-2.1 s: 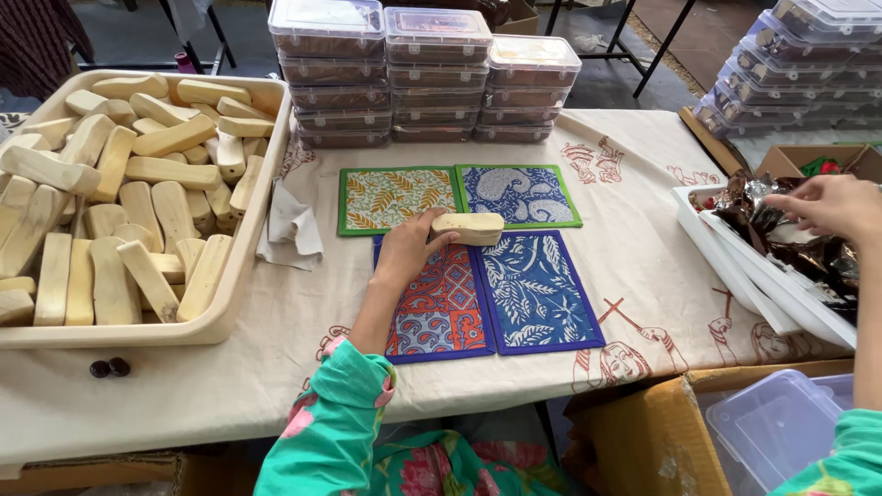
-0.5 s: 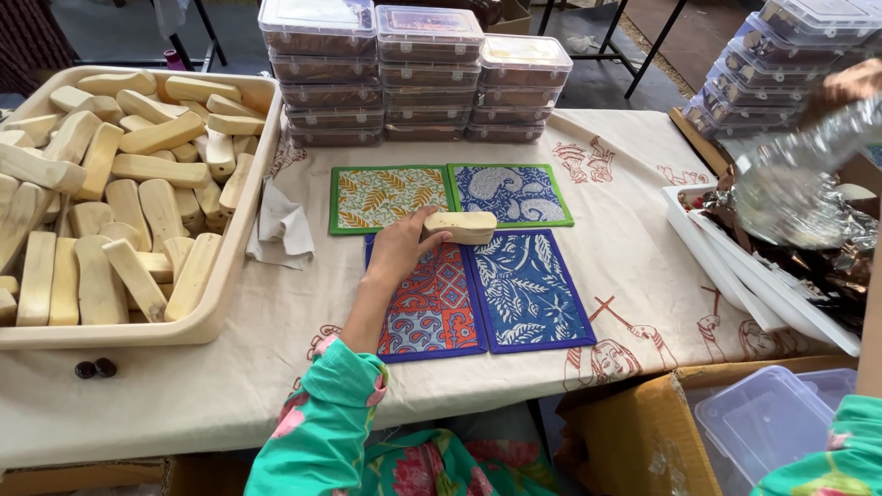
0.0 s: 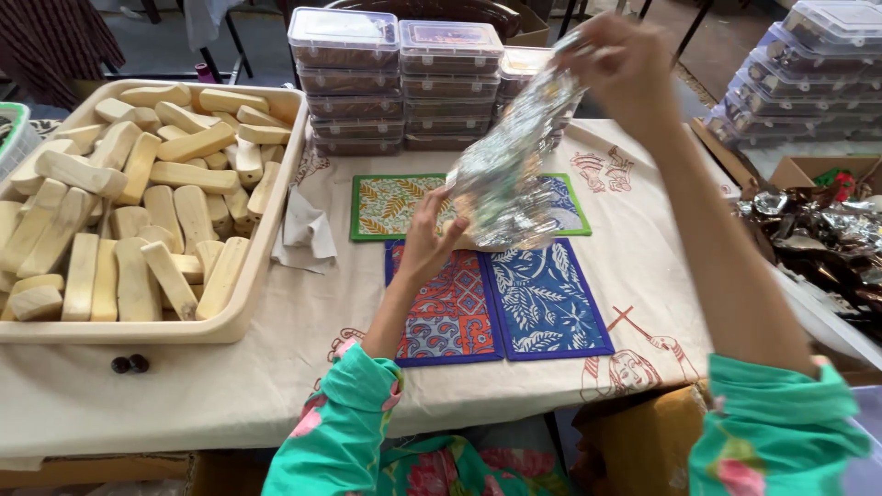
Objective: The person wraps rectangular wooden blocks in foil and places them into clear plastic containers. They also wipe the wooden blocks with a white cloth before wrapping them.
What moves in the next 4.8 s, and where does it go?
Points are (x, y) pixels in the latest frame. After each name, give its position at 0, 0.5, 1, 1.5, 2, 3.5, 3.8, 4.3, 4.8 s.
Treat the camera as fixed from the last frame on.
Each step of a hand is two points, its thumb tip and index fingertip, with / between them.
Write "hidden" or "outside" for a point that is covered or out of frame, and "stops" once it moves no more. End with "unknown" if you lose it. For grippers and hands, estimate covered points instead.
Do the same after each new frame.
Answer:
stacked pair of wooden blocks: (487, 226) (501, 223) hidden hidden hidden (496, 188) (459, 226) (468, 230) (470, 229)
silver and brown foil sheet: (513, 158) (449, 177) (466, 180) (461, 186) (479, 162) (447, 219) (433, 211) (445, 212) (447, 210)
left hand: (467, 219)/(458, 188) (428, 189)/(436, 188) (446, 198)/(439, 194) (421, 186)/(418, 181) (421, 188)/(360, 149) (486, 253)/(486, 242) (484, 261)/(480, 231) (465, 233)/(449, 208) (461, 233)/(444, 208)
right hand: (571, 62)/(570, 50) (497, 141)/(510, 109) (500, 185)/(509, 159) (500, 198)/(508, 155) (516, 184)/(539, 143) (505, 206)/(503, 179) (469, 252)/(457, 218) (475, 249)/(471, 214) (474, 252)/(470, 217)

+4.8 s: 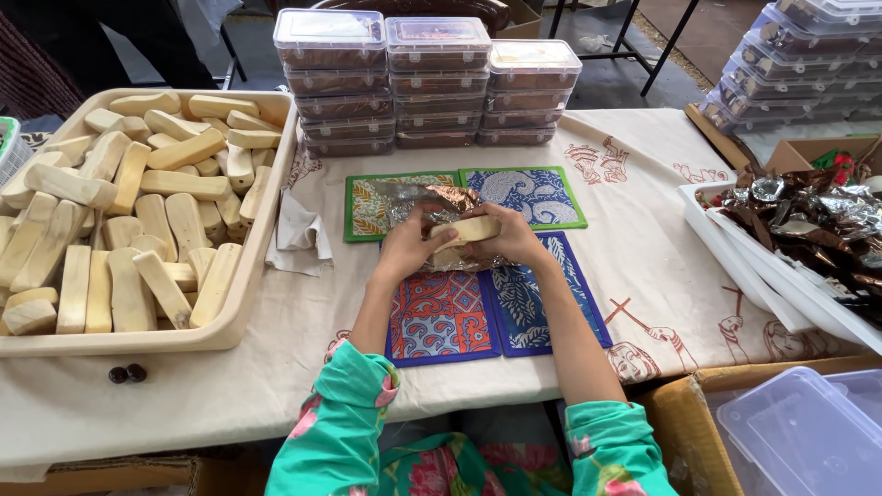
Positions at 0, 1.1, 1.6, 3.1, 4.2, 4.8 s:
left hand: (455, 236)/(437, 211) (446, 253)/(439, 219) (443, 259)/(433, 232) (437, 243)/(429, 230) (461, 258)/(451, 237) (457, 247)/(451, 229)
right hand: (470, 255)/(465, 220) (465, 241)/(475, 209) (470, 257)/(474, 216) (469, 234)/(465, 218) (472, 224)/(472, 225) (468, 224)/(467, 214)

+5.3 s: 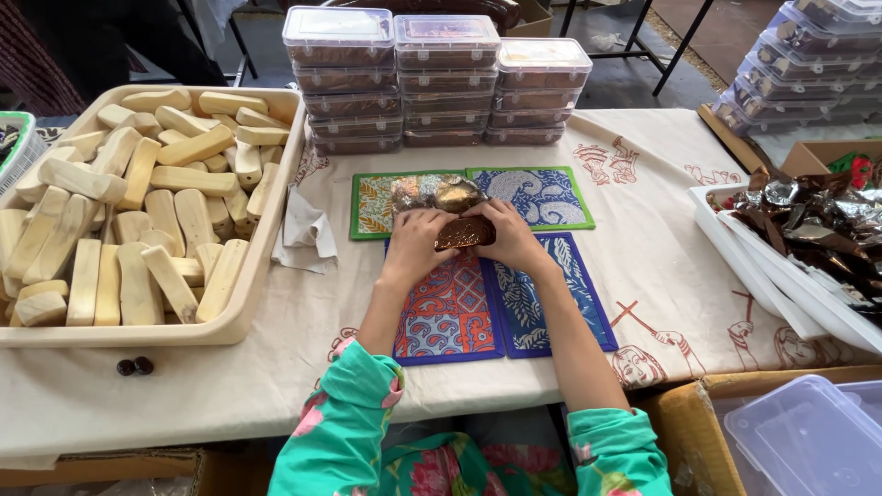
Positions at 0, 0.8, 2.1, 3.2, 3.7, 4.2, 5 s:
left hand: (457, 255)/(454, 217) (411, 212)/(382, 198) (438, 225)/(423, 193) (434, 219)/(435, 204) (460, 241)/(458, 216) (462, 232)/(453, 221) (412, 203)/(389, 192)
right hand: (473, 251)/(467, 214) (476, 252)/(473, 215) (478, 221)/(493, 186) (486, 222)/(479, 213) (491, 223)/(479, 211) (482, 227)/(477, 216) (486, 216)/(483, 211)

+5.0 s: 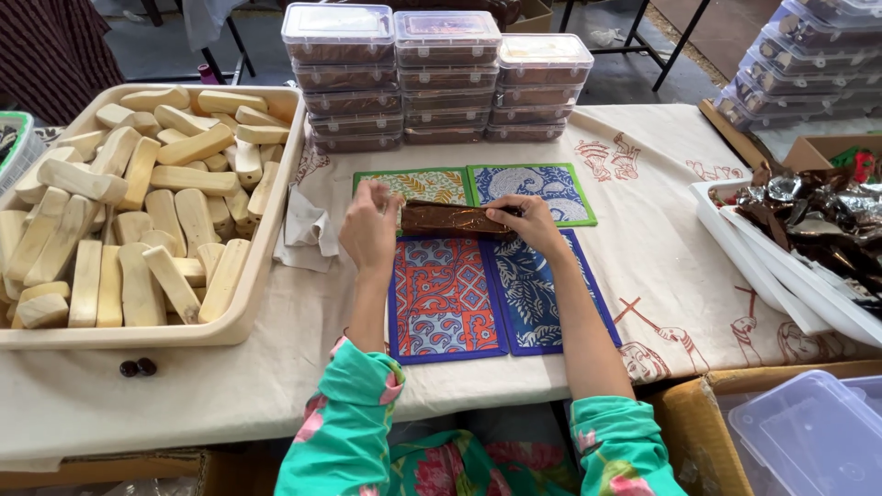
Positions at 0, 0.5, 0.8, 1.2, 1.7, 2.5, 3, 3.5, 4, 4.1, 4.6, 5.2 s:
silver and brown foil sheet: (455, 220) (468, 228) (466, 228) (465, 225) (474, 228) (468, 227) (462, 195) (446, 144) (446, 139) (449, 139) (447, 136) (436, 138)
left hand: (414, 202)/(390, 191) (458, 243)/(448, 214) (438, 214)/(405, 173) (420, 206)/(386, 172) (467, 236)/(460, 218) (453, 230)/(449, 217) (440, 194)/(435, 183) (426, 149)/(422, 142) (426, 140)/(421, 137) (427, 141)/(423, 139) (428, 143)/(414, 138) (418, 162)/(409, 136)
right hand: (489, 214)/(485, 209) (495, 213)/(490, 211) (498, 214)/(493, 211) (498, 212)/(493, 210) (495, 214)/(492, 209) (493, 221)/(491, 207) (482, 185)/(482, 173) (460, 139)/(465, 128) (462, 133)/(469, 128) (463, 133)/(470, 131) (464, 126)/(476, 134) (450, 156)/(464, 132)

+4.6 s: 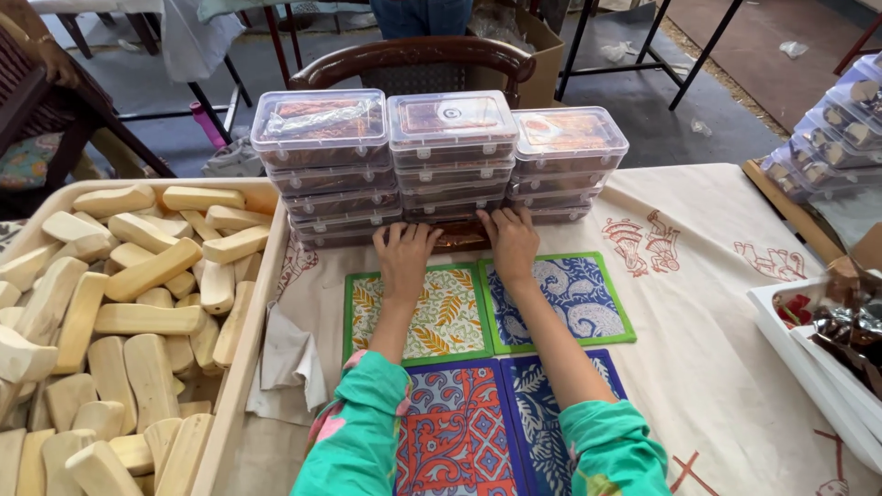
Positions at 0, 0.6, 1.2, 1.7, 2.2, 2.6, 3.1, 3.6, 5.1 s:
silver and brown foil sheet: (460, 236) (446, 240) (425, 264) stops
pale wooden block: (150, 375) (150, 375) (150, 375) (149, 349) (147, 328) (172, 285) (470, 380) (469, 380) (476, 382)
pale wooden block: (102, 475) (102, 475) (102, 475) (102, 475) (102, 475) (102, 475) (102, 475) (109, 435) (431, 375)
white cloth: (287, 366) (287, 366) (287, 366) (287, 366) (287, 366) (287, 366) (287, 366) (287, 366) (418, 333)
left hand: (439, 235)/(423, 230) (428, 255)/(416, 227) (431, 315)/(428, 303) (204, 317)/(159, 278) (200, 314)/(164, 274) (224, 278)/(182, 257) (468, 370)/(454, 304) (134, 385)/(86, 383) (409, 303)/(403, 273)
right hand: (478, 215)/(492, 223) (464, 249)/(479, 222) (488, 270)/(507, 243) (450, 329)/(464, 292) (450, 323)/(462, 287) (455, 321)/(466, 289) (496, 298)/(486, 297) (471, 314)/(472, 305) (468, 288)/(441, 286)

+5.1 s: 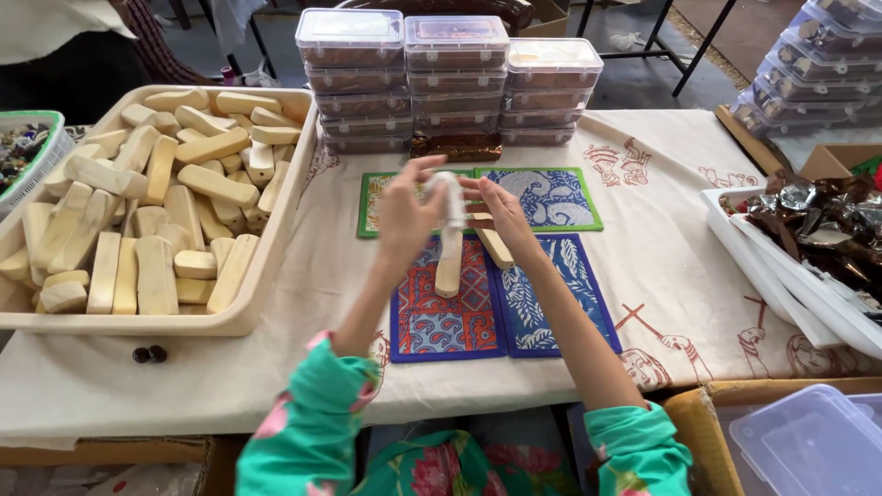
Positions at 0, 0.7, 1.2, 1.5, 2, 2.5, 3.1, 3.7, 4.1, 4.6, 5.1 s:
pale wooden block: (449, 262) (455, 254) (480, 231) (512, 214) (472, 188) (498, 202) (489, 171) (454, 188) (530, 221) (461, 197) (519, 222)
white cloth: (446, 197) (533, 183) (477, 204) (525, 189) (493, 217) (522, 189) (482, 219) (490, 222) (527, 188) (493, 227) (525, 187)
left hand: (438, 183)/(435, 156) (468, 246)/(458, 211) (482, 210)/(471, 183) (513, 246)/(511, 207) (489, 220)/(460, 160) (496, 213)/(485, 201) (481, 207)/(430, 156) (459, 193)/(448, 164) (521, 251)/(512, 209) (473, 201)/(438, 156) (522, 260)/(496, 180)
right hand: (488, 182)/(464, 187) (561, 174)/(542, 165) (496, 189)/(494, 164) (539, 174)/(522, 177) (498, 189)/(483, 186) (556, 174)/(536, 163) (490, 194)/(481, 193) (492, 197)/(485, 205) (551, 178)/(530, 185) (490, 197)/(479, 201) (542, 178)/(527, 182)

